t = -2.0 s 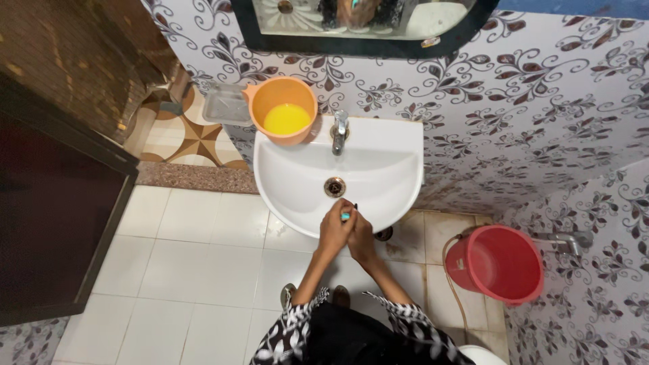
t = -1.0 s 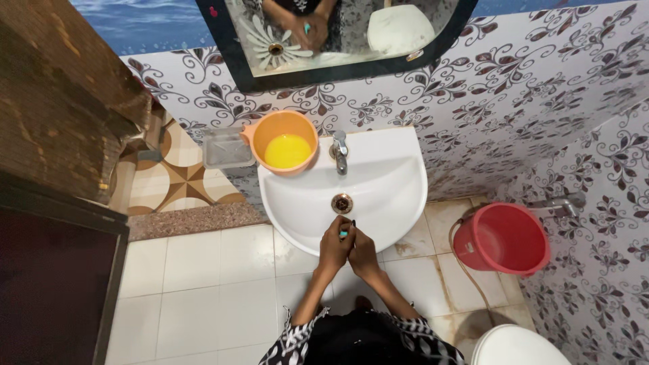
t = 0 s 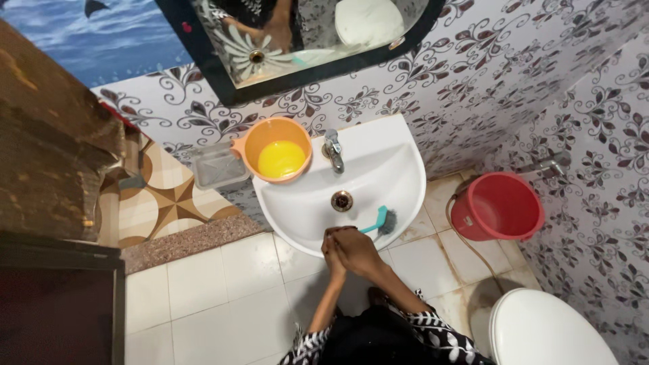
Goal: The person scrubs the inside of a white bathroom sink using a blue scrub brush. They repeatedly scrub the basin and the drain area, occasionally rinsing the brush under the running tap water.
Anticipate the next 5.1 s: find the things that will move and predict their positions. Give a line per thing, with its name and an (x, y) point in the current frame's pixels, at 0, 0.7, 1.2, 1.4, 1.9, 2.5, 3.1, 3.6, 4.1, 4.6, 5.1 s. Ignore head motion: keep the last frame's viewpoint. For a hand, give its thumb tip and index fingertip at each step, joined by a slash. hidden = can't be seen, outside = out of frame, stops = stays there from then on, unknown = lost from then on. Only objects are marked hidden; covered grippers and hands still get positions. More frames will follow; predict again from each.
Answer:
blue scrub brush: (373, 226) (383, 200) (396, 189) (390, 187) (359, 211) (344, 212) (350, 222) (350, 210) (359, 218) (355, 219) (346, 210)
left hand: (331, 233)/(343, 230) (349, 206)/(354, 198) (360, 203)/(359, 195) (359, 195)/(364, 192) (369, 203)/(361, 203) (350, 199)/(348, 199) (356, 213)/(354, 214) (336, 212)/(338, 211) (363, 207)/(360, 212) (361, 207)/(354, 209) (349, 214)/(346, 211)
right hand: (334, 244)/(334, 247) (355, 216)/(354, 213) (369, 207)/(367, 201) (366, 204)/(362, 198) (362, 212)/(357, 206) (349, 211)/(343, 206) (354, 224)/(350, 216) (333, 222)/(332, 215) (359, 222)/(358, 208) (360, 225)/(352, 215) (351, 228)/(343, 216)

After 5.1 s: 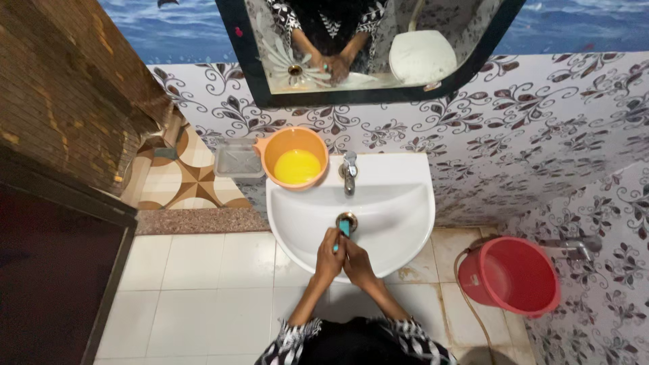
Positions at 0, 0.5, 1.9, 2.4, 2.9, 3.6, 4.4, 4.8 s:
blue scrub brush: (343, 231) (351, 236) (363, 246) (347, 224) (343, 235) (335, 227) (338, 221) (344, 227)
left hand: (344, 236)/(342, 232) (362, 227)/(356, 229) (374, 240)/(365, 241) (354, 230)/(350, 226) (352, 225)/(349, 225) (344, 217)/(343, 216) (342, 225)/(340, 221) (351, 221)/(350, 219)
right hand: (342, 250)/(338, 236) (353, 241)/(351, 231) (363, 250)/(360, 241) (346, 242)/(346, 231) (348, 242)/(345, 232) (340, 229)/(338, 227) (340, 239)/(336, 223) (347, 232)/(345, 221)

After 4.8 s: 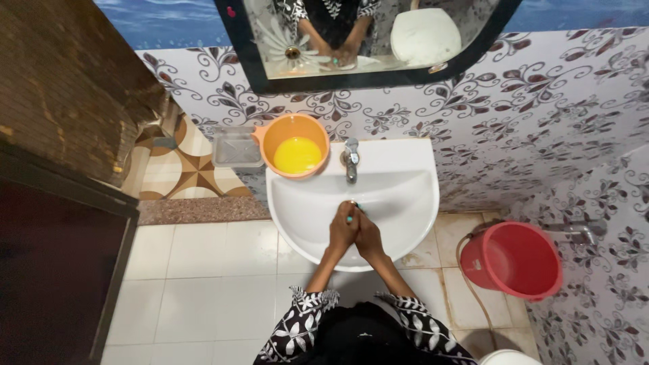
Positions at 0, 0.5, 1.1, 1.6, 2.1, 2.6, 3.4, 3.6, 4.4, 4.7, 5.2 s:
blue scrub brush: (351, 215) (361, 225) (363, 235) (349, 212) (359, 213) (373, 233) (371, 232) (378, 252) (360, 246) (344, 241) (331, 239)
left hand: (358, 209)/(357, 207) (353, 224)/(352, 219) (371, 224)/(366, 222) (368, 217)/(364, 216) (358, 217)/(356, 214) (382, 223)/(376, 223) (388, 235)/(380, 233) (386, 243)/(377, 244) (370, 238)/(361, 242) (363, 241)/(353, 243) (354, 251)/(345, 248)
right hand: (354, 220)/(352, 209) (353, 238)/(350, 233) (372, 240)/(364, 225) (358, 231)/(357, 218) (357, 231)/(353, 216) (377, 237)/(372, 229) (379, 248)/(373, 236) (376, 255)/(372, 249) (360, 252)/(359, 239) (351, 252)/(353, 241) (340, 259)/(344, 247)

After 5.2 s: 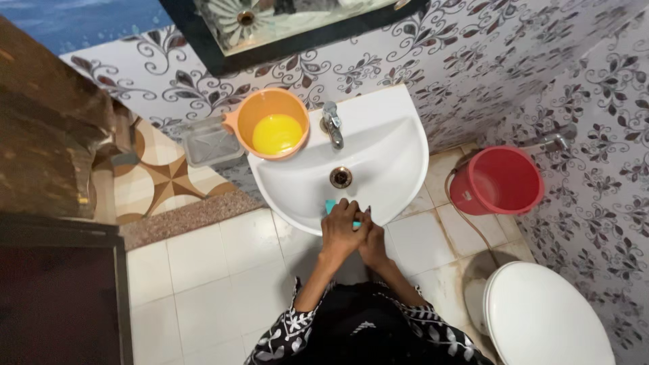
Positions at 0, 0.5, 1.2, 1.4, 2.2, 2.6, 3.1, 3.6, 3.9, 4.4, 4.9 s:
blue scrub brush: (339, 212) (348, 197) (373, 196) (383, 192) (391, 173) (398, 174) (394, 187) (366, 192) (363, 193) (354, 211) (363, 200)
left hand: (365, 217)/(355, 216) (351, 208)/(349, 203) (358, 198)/(357, 193) (340, 197)/(353, 195) (344, 188)/(359, 180) (349, 189)/(364, 185) (359, 181)/(367, 185) (372, 182)/(369, 186) (369, 180)/(364, 181) (359, 198)/(357, 194) (369, 189)/(366, 189)
right hand: (352, 228)/(353, 216) (343, 224)/(343, 211) (361, 212)/(355, 203) (347, 210)/(346, 210) (360, 199)/(355, 191) (365, 199)/(359, 187) (370, 195)/(363, 186) (371, 200)/(365, 188) (365, 199)/(360, 188) (360, 215)/(357, 204) (371, 207)/(362, 191)

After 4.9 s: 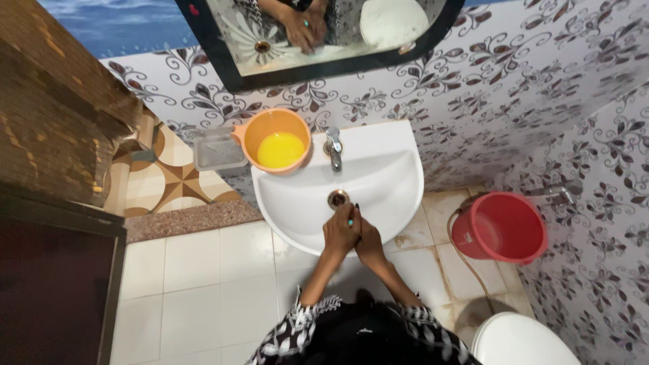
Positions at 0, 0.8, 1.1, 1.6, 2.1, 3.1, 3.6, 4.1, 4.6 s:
blue scrub brush: (350, 222) (334, 209) (327, 211) (325, 221) (340, 223) (344, 230) (365, 188) (359, 149) (379, 144)
left hand: (356, 212)/(353, 212) (343, 199)/(337, 199) (336, 203)/(331, 200) (334, 210)/(331, 211) (349, 212)/(343, 211) (353, 220)/(346, 218) (371, 196)/(369, 191) (380, 172)/(375, 168) (390, 164)/(386, 159)
right hand: (357, 230)/(351, 213) (336, 217)/(332, 206) (330, 219)/(328, 214) (331, 223)/(330, 213) (343, 230)/(338, 216) (349, 236)/(341, 225) (370, 207)/(363, 196) (362, 181)/(367, 168) (378, 172)/(380, 164)

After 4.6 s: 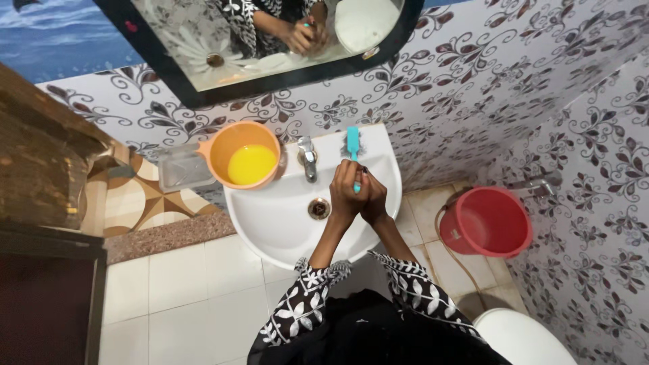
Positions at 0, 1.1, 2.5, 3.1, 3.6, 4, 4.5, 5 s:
blue scrub brush: (354, 155) (406, 159) (347, 152) (349, 157) (337, 152) (343, 151) (358, 144) (374, 142)
left hand: (364, 176)/(360, 170) (416, 183)/(413, 177) (376, 166)/(368, 163) (371, 176)/(366, 172) (359, 172)/(352, 166) (354, 172)/(352, 167) (361, 165)/(362, 159) (383, 162)/(381, 155)
right hand: (356, 183)/(357, 175) (400, 188)/(399, 179) (355, 179)/(360, 164) (352, 186)/(357, 172) (343, 182)/(346, 169) (343, 182)/(348, 168) (353, 173)/(355, 162) (369, 173)/(373, 163)

